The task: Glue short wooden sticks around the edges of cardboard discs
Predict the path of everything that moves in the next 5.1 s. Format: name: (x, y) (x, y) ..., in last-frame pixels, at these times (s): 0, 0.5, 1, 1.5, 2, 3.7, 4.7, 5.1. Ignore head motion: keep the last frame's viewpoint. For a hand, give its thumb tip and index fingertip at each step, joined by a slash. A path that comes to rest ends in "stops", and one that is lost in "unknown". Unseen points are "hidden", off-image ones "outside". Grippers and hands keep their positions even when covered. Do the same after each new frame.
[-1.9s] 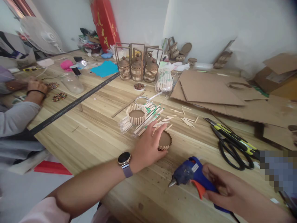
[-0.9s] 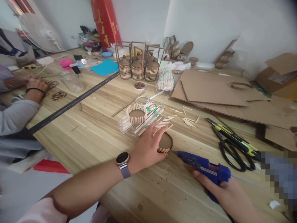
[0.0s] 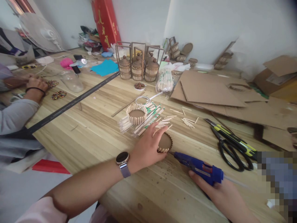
blue hot glue gun: (201, 169) (200, 169) (200, 169) (200, 169) (204, 170) (191, 180) stops
bunch of short wooden sticks: (188, 123) (188, 123) (188, 123) (188, 123) (188, 123) (188, 123) (183, 136) (178, 136)
short wooden stick: hidden hidden hidden hidden hidden hidden (184, 137) (173, 148)
right hand: (190, 169)/(188, 168) (190, 169)/(187, 166) (189, 169)/(186, 166) (190, 169)/(187, 166) (191, 171)/(188, 167) (191, 166)/(202, 181) (184, 135)/(182, 136) (174, 147)/(172, 149)

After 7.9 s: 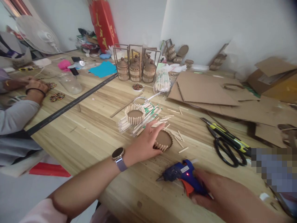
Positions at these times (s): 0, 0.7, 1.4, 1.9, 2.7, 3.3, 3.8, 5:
blue hot glue gun: hidden (188, 173) (200, 169) (211, 161) (207, 165) (201, 169) (198, 170) (198, 170)
left hand: (160, 153)/(166, 124) (152, 142)/(168, 128) (168, 156)/(170, 124) (169, 152)/(170, 121) (163, 152)/(166, 122) stops

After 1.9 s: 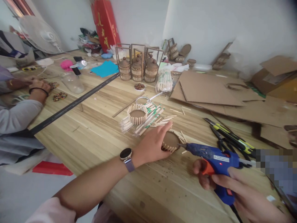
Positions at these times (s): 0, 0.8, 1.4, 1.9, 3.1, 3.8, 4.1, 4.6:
blue hot glue gun: (216, 163) (212, 167) (205, 171) (202, 171) (202, 172) (205, 181) (188, 189) (187, 186)
left hand: (172, 152)/(173, 121) (166, 153)/(170, 122) stops
right hand: (208, 171)/(200, 174) (200, 169)/(195, 175) (194, 176)/(190, 170) (192, 174)/(190, 170) (192, 174)/(187, 169) (198, 177)/(200, 193) (188, 187)/(195, 209) (190, 151)/(184, 152)

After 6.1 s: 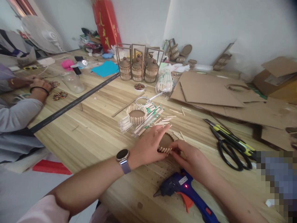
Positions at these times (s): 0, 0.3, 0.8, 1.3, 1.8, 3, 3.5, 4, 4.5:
blue hot glue gun: (186, 187) (186, 187) (186, 187) (186, 187) (186, 187) (210, 164) (205, 164) (200, 166) (198, 167)
left hand: (166, 152)/(172, 126) (167, 153)/(172, 126) (166, 154)/(172, 127) (166, 153)/(171, 127) (166, 152)/(172, 127) (163, 150)/(167, 123) stops
right hand: (173, 150)/(169, 152) (173, 152)/(169, 151) (174, 152)/(170, 147) (174, 152)/(170, 148) (175, 151)/(172, 149) (205, 173)/(200, 167) (194, 166)/(190, 173) (190, 169)/(191, 179) (188, 169)/(190, 179)

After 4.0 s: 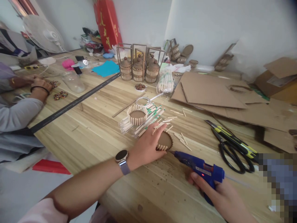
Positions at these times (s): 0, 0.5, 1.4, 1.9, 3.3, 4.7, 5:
blue hot glue gun: (201, 168) (199, 169) (197, 169) (197, 169) hidden (179, 196) (179, 196)
short wooden stick: (187, 147) (187, 147) (187, 147) (187, 147) (187, 147) (183, 149) (181, 150)
right hand: (192, 171)/(192, 181) (189, 171)/(191, 181) (187, 172)/(185, 173) (188, 172)/(185, 170) unknown

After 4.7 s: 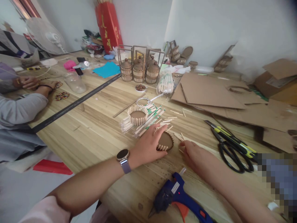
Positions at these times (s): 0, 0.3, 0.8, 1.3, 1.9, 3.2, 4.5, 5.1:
blue hot glue gun: (178, 195) (178, 195) (178, 195) (178, 195) (178, 195) (178, 195) (206, 164) (206, 162)
short wooden stick: (183, 149) (181, 149) (178, 150) (174, 152) (169, 150) (169, 150) hidden hidden
right hand: (187, 153)/(180, 149) (185, 152)/(182, 156) (190, 157)/(185, 159) (176, 150)/(175, 153) (173, 150)/(169, 151) (173, 150)/(168, 147) (208, 178)/(203, 168) (198, 167)/(195, 174)

